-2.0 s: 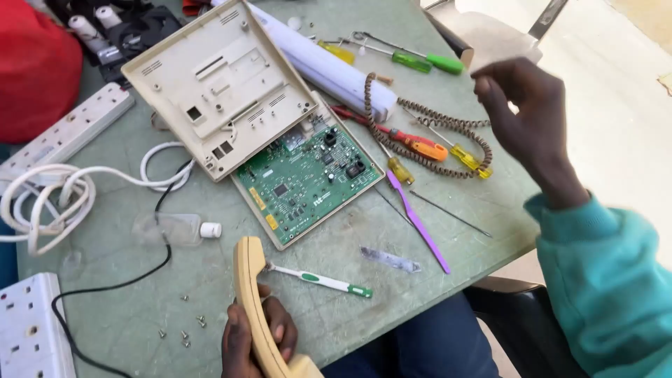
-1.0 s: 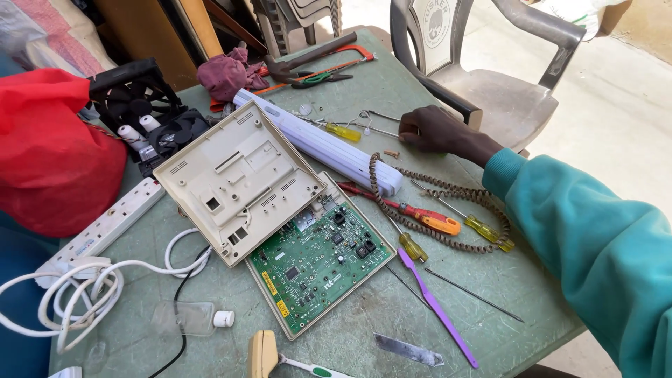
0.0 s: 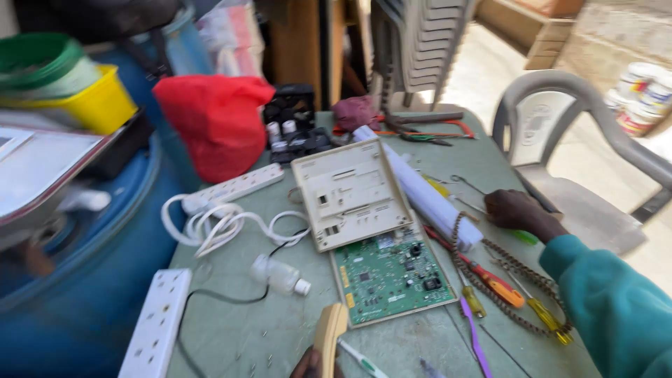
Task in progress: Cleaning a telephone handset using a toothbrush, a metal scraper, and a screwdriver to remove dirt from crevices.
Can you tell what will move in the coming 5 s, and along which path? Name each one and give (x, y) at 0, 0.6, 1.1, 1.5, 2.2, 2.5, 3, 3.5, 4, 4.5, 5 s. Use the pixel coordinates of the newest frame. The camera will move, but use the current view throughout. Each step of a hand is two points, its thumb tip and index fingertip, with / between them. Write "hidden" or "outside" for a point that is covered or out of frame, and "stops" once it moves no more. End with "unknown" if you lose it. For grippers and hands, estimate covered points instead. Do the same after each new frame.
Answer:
beige telephone handset: (329, 347) outside (310, 356) (311, 362) (312, 372) (311, 369) (304, 368) (303, 366) (317, 359) (315, 358) (308, 361)
green-handled screwdriver: (481, 212) (481, 212) (532, 212) (575, 328) outside outside outside outside outside outside outside
left hand: (313, 349)/(324, 351) (309, 358)/(338, 355) (297, 357)/(323, 357) unknown
right hand: (489, 215)/(493, 217) (499, 223)/(496, 221) (541, 224)/(525, 216) (553, 300)/(527, 296) outside outside outside outside outside outside outside

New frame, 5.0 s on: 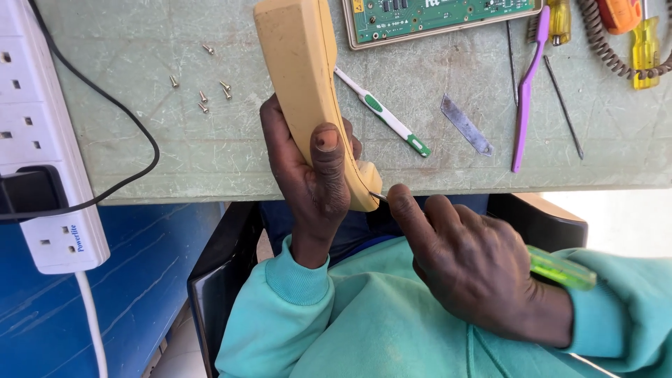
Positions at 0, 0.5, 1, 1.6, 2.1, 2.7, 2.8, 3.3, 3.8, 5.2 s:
beige telephone handset: (313, 110) (305, 98) (295, 137) (323, 150) (323, 118) (346, 119) (344, 122) (330, 117) (320, 115) (284, 157)
green-handled screwdriver: (509, 252) (508, 221) (450, 177) (464, 194) (495, 187) (464, 223) (453, 223) (434, 210) (417, 213) (421, 212)
left hand: (332, 131)/(315, 100) (338, 136)/(303, 115) (257, 139)/(307, 101) (262, 189)/(335, 94) (299, 120)/(349, 96) (338, 142)/(374, 104) (374, 143)/(381, 109) (321, 135)/(356, 111) (312, 133)/(348, 114) (345, 158)/(332, 134)
right hand: (433, 231)/(398, 191) (433, 229)/(393, 179) (460, 192)/(437, 178) (381, 230)/(410, 173) (438, 211)/(423, 179) (399, 243)/(412, 187) (392, 245)/(409, 192) (446, 229)/(408, 215) (430, 225)/(405, 234) (416, 239)/(432, 253)

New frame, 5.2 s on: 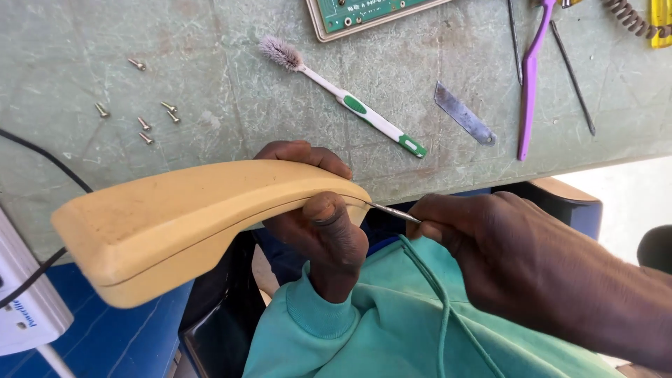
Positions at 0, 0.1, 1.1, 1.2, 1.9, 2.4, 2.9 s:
beige telephone handset: (242, 197) (239, 200) (230, 218) (230, 217) (218, 220) (226, 218) (234, 181)
green-handled screwdriver: (418, 220) (411, 220) (410, 216) (412, 214) (406, 216) (412, 213) (517, 128)
left hand: (319, 198)/(302, 150) (321, 199)/(305, 153) (326, 211)/(318, 163) (328, 208)/(312, 158) (313, 215)/(321, 171) (317, 216)/(319, 169) (282, 206)/(290, 150)
right hand: (416, 252)/(434, 267) (432, 263)/(431, 258) (468, 261)/(426, 237) (463, 259)/(424, 241) (450, 279)/(413, 222) (471, 259)/(447, 256) (523, 153)/(503, 111)

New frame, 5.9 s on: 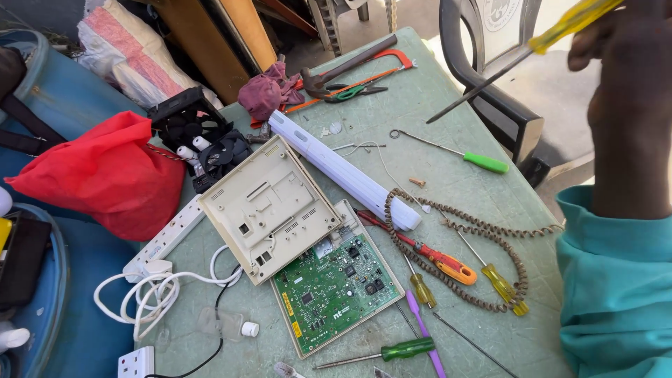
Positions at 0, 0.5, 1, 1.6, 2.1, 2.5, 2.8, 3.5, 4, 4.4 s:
large yellow-handled flat screwdriver: (536, 46) (548, 8) (519, 309) outside outside outside outside outside outside outside
right hand: outside (594, 45)/(514, 10) (537, 310)/(449, 253) outside outside outside outside outside outside outside

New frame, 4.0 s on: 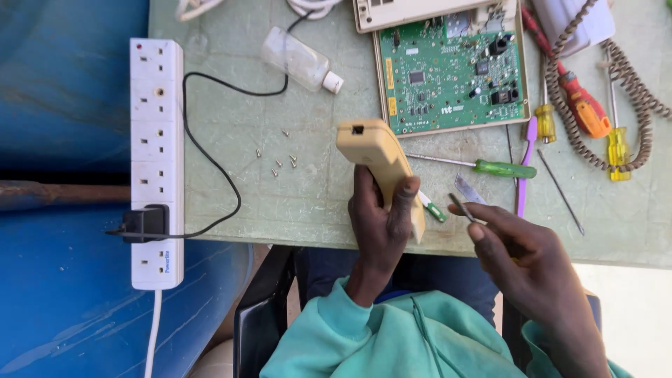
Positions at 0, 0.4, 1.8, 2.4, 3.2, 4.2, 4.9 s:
beige telephone handset: (386, 168) (441, 226) (459, 299) (463, 290) (436, 275) (397, 260) (387, 261)
large yellow-handled flat screwdriver: (478, 225) (551, 251) (555, 292) (578, 270) (587, 297) (555, 292) (507, 269)
left hand: (412, 182)/(391, 163) (440, 234)/(417, 202) (442, 279)/(468, 261) (464, 323)/(463, 256) (476, 323)/(456, 242) (434, 279)/(425, 231) (425, 286)/(413, 233)
right hand: (471, 231)/(453, 211) (498, 272)/(500, 199) (488, 307)/(463, 249) (575, 286)/(494, 225) (532, 313)/(488, 293) (478, 290)/(452, 270) (461, 284)/(431, 268)

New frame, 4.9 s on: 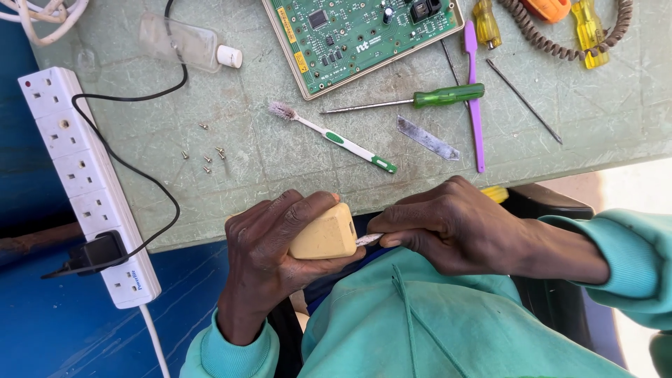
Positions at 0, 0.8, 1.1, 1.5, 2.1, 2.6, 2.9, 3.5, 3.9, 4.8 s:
beige telephone handset: (315, 235) (310, 214) (310, 205) (310, 231) (300, 218) (274, 207) (264, 209) (273, 199) (261, 193) (267, 186)
large yellow-handled flat screwdriver: (441, 213) (492, 244) (482, 240) (435, 235) (495, 229) (477, 227) (480, 242) (507, 256) (479, 199) (496, 233)
left hand: (366, 248)/(333, 200) (362, 217)/(316, 176) (358, 201)/(311, 165) (368, 227)/(307, 204) (355, 209)/(316, 223) (351, 205)/(334, 235) (344, 204)/(343, 250) (324, 187)/(344, 202) (322, 194)/(342, 203) (339, 175)/(347, 184)
right hand: (390, 242)/(364, 230) (401, 223)/(381, 205) (398, 221)/(376, 195) (400, 248)/(376, 244) (409, 254)/(381, 243) (409, 252)/(376, 249) (419, 258)/(391, 249) (427, 244)/(388, 223) (421, 231)/(363, 222) (423, 244)/(384, 202)

